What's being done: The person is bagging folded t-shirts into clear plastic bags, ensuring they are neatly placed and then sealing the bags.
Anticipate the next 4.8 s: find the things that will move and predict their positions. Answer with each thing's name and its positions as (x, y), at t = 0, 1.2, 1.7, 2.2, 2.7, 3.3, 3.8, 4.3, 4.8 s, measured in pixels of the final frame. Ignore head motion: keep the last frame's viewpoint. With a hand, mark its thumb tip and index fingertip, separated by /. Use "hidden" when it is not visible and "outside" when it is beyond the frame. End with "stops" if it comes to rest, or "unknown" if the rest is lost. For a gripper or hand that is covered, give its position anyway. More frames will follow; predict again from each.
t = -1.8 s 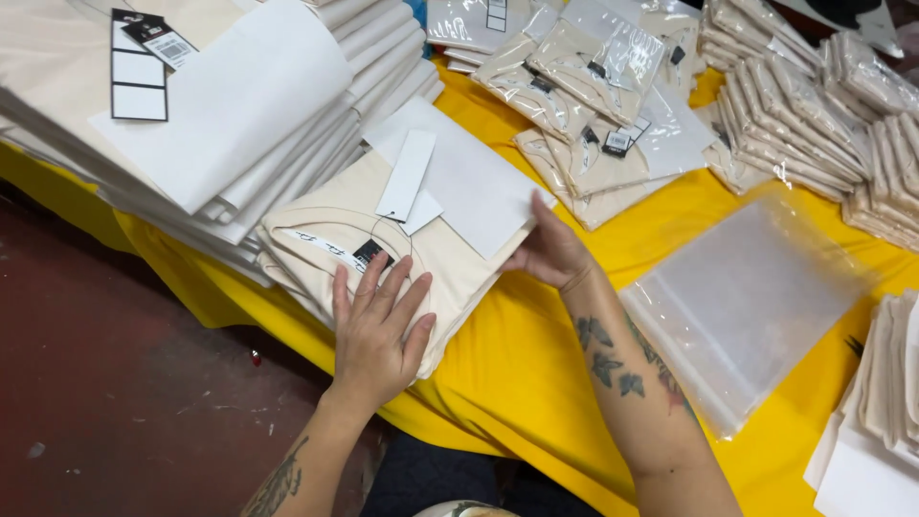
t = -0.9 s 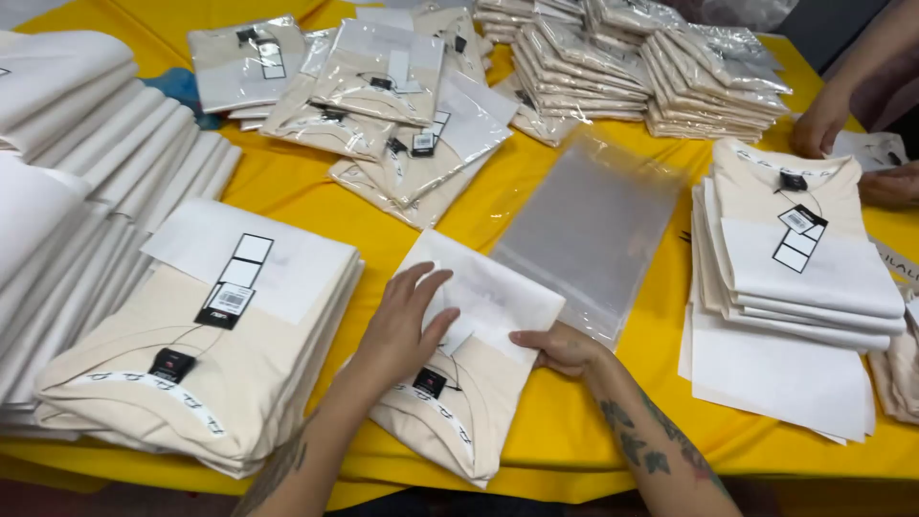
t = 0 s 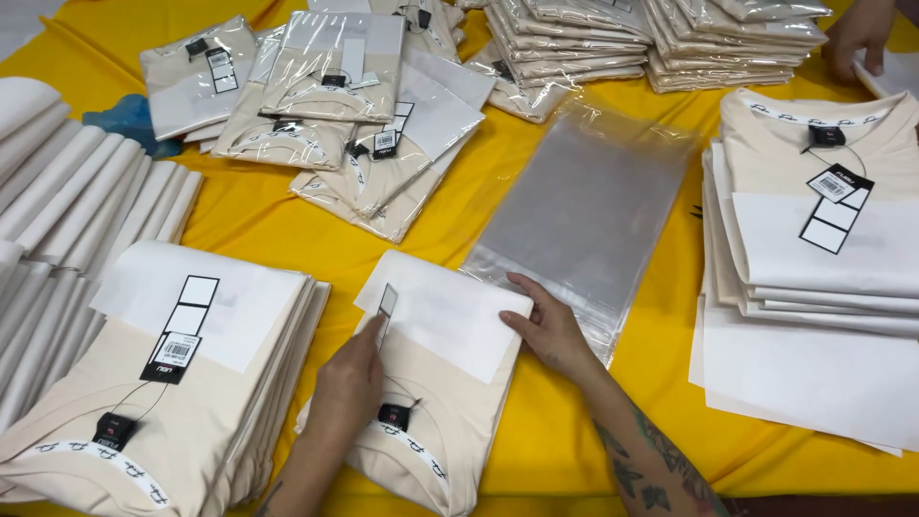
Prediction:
clear plastic bag: (582, 223) (582, 223) (583, 218) (590, 206) (597, 217) (587, 214) (587, 220) (584, 211) (536, 202)
left hand: (373, 353)/(380, 317) (436, 263)/(432, 253) (417, 266)/(397, 242) (487, 246)/(477, 231) (485, 236)/(473, 215) (546, 239)/(511, 231) (535, 241)/(523, 237) (501, 206)/(482, 198) (420, 218)/(392, 177)
right hand: (505, 315)/(507, 279) (526, 268)/(530, 251) (526, 269)/(525, 265) (562, 237)/(554, 242) (543, 256)/(542, 251) (579, 229)/(569, 232) (579, 228)/(568, 238) (537, 232)/(549, 246) (505, 274)/(494, 272)

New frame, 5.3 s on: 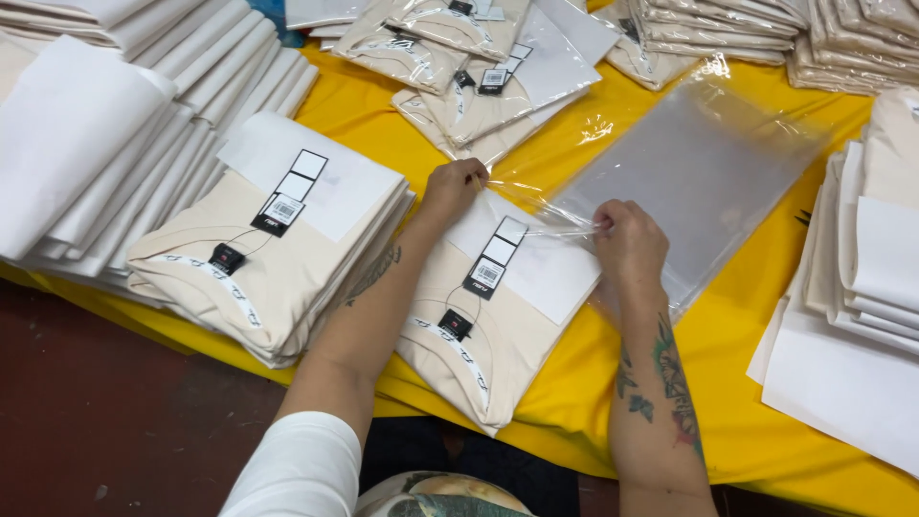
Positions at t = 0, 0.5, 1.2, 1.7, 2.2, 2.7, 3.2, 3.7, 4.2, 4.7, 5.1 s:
folded cream t-shirt with white paper and tags: (492, 294) (492, 294) (499, 295) (489, 288) (489, 285) (489, 282) (493, 281) (494, 278) (495, 281) (492, 281) (511, 298)
clear plastic bag: (617, 165) (637, 169) (657, 181) (653, 174) (650, 172) (655, 178) (654, 173) (653, 163) (641, 173) (631, 171) (629, 189)
left hand: (484, 181)/(487, 179) (506, 192)/(521, 168) (586, 230)/(596, 222) (583, 236)/(609, 222) (574, 256)/(600, 236) (581, 256)/(611, 237) (589, 239)/(610, 220) (580, 218)/(608, 203) (576, 244)/(603, 235) (544, 237)/(564, 215) (516, 225)/(540, 214)
right hand: (604, 232)/(598, 224) (637, 250)/(637, 245) (615, 273)/(629, 268) (580, 260)/(606, 234) (586, 248)/(605, 228) (608, 226)/(610, 226) (586, 230)/(600, 221) (611, 229)/(603, 229) (601, 247)/(594, 241) (580, 265)/(585, 249) (576, 283)/(597, 259)

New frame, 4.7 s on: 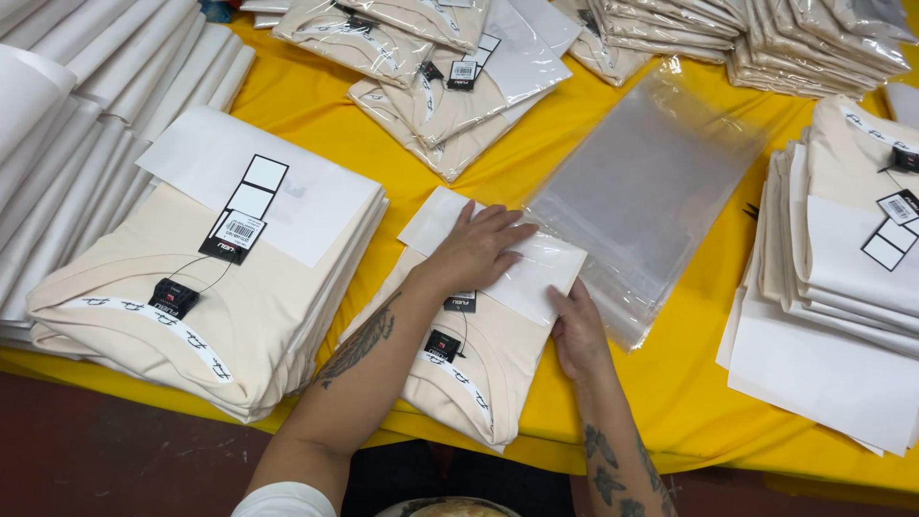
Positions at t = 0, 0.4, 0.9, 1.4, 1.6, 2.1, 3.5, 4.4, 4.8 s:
folded cream t-shirt with white paper and tags: (471, 310) (489, 323) (514, 376) (519, 365) (508, 389) (518, 373) (508, 374) (518, 340) (503, 306)
clear plastic bag: (603, 184) (601, 201) (601, 211) (592, 220) (588, 227) (588, 216) (589, 229) (596, 223) (583, 205)
left hand: (518, 255)/(536, 229) (488, 242)/(511, 228) (470, 241)/(481, 241) (446, 274)/(441, 275) (434, 272)/(440, 273) (420, 256)/(425, 261) (438, 321)/(448, 303) (448, 319)/(437, 305) (486, 303)/(484, 281)
right hand: (556, 282)/(556, 261) (551, 299)/(568, 271) (586, 338)/(589, 302) (590, 361)/(584, 318) (584, 356)/(581, 323) (585, 329)/(604, 304) (576, 330)/(629, 302) (581, 361)/(583, 362) (559, 310)/(564, 311)

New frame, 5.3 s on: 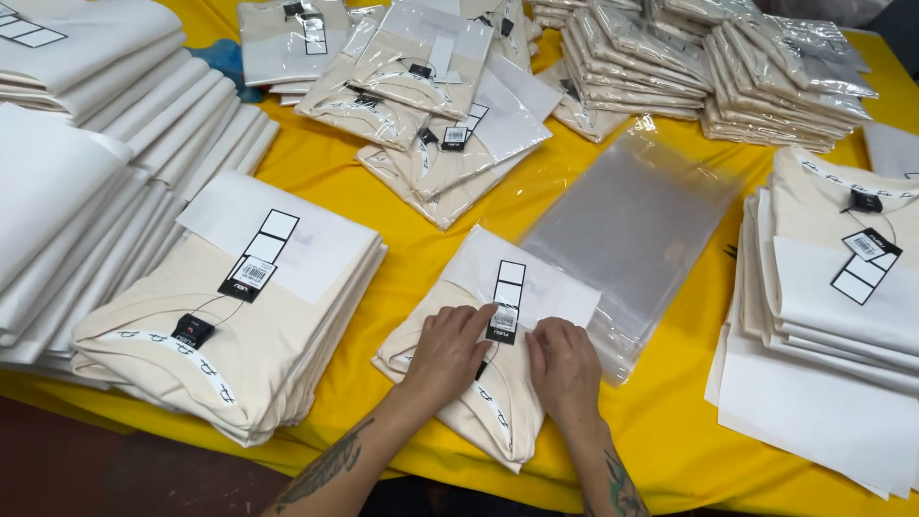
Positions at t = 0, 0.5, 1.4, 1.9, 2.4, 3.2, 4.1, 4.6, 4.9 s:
folded cream t-shirt with white paper and tags: (491, 340) (488, 343) (493, 338) (502, 321) (518, 314) (516, 325) (504, 343) (499, 340) (518, 322)
clear plastic bag: (553, 251) (544, 261) (516, 302) (504, 310) (512, 310) (503, 340) (495, 359) (480, 359) (492, 340)
left hand: (485, 343)/(495, 311) (499, 454)/(508, 393) (495, 440)/(506, 401) (495, 418)/(511, 384) (508, 404)/(523, 372) (496, 415)/(512, 384) (466, 399)/(461, 375) (465, 361)/(481, 353) (490, 358)/(488, 340)
right hand: (531, 337)/(535, 337) (521, 336)/(530, 343) (484, 418)/(505, 419) (483, 439)/(497, 440) (500, 411)/(528, 422) (479, 452)/(507, 464) (438, 480)/(462, 497) unknown

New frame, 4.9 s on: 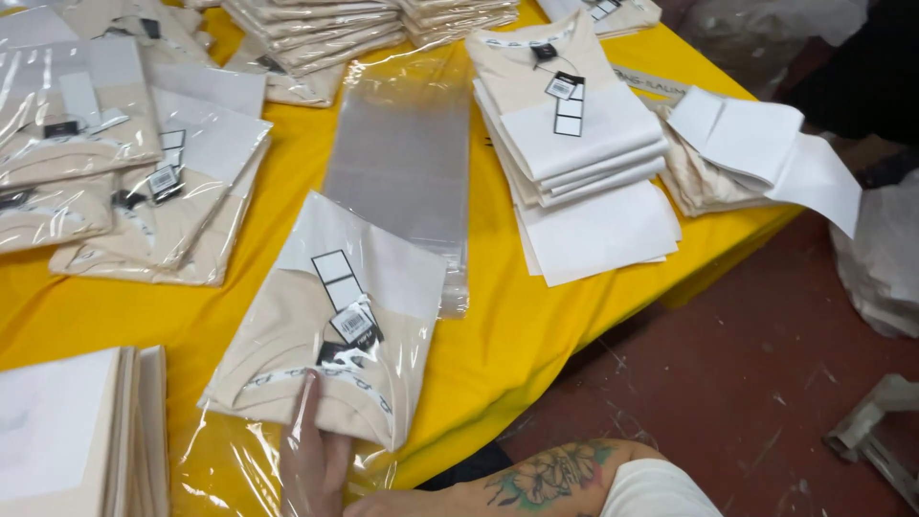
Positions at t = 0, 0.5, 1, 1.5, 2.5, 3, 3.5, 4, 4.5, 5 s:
folded cream t-shirt with white paper and tags: (333, 327) (306, 331) (330, 317) (335, 331) (318, 286) (331, 291) (326, 257) (325, 249) stops
clear plastic bag: (319, 362) (306, 360) (329, 370) (329, 377) (317, 349) (330, 344) (328, 309) (328, 297) (335, 292) (329, 287)
left hand: (323, 381)/(320, 362) (351, 404)/(353, 356) (390, 394)/(394, 358) (394, 415)/(391, 371) (355, 439)/(325, 391) (340, 474)/(342, 458) (338, 415)/(335, 422) (336, 411)/(339, 416) outside outside

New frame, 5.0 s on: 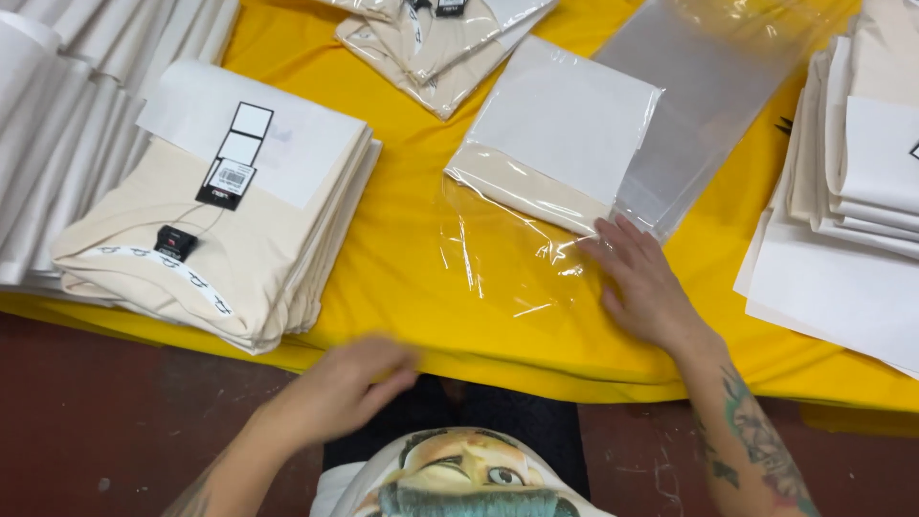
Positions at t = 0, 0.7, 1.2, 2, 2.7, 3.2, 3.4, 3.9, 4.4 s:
folded cream t-shirt with white paper and tags: (556, 136) (550, 181) (531, 205) stops
clear plastic bag: (543, 175) (552, 206) (526, 237) (526, 245) (530, 239) (528, 231) (531, 213) stops
left hand: (412, 380)/(419, 367) (441, 279)/(458, 274) (398, 253)/(418, 236) (604, 182)/(600, 162) (446, 295)/(468, 281) (447, 287)/(459, 282) (448, 267)/(457, 264) (447, 247)/(455, 260) (503, 368)/(497, 369)
right hand: (610, 286)/(582, 244) (636, 295)/(618, 295) (622, 319)/(614, 319) (580, 347)/(580, 320) (594, 338)/(580, 316) (620, 291)/(600, 291) (621, 268)/(602, 277) (612, 248)/(608, 268) (613, 249)/(608, 252)

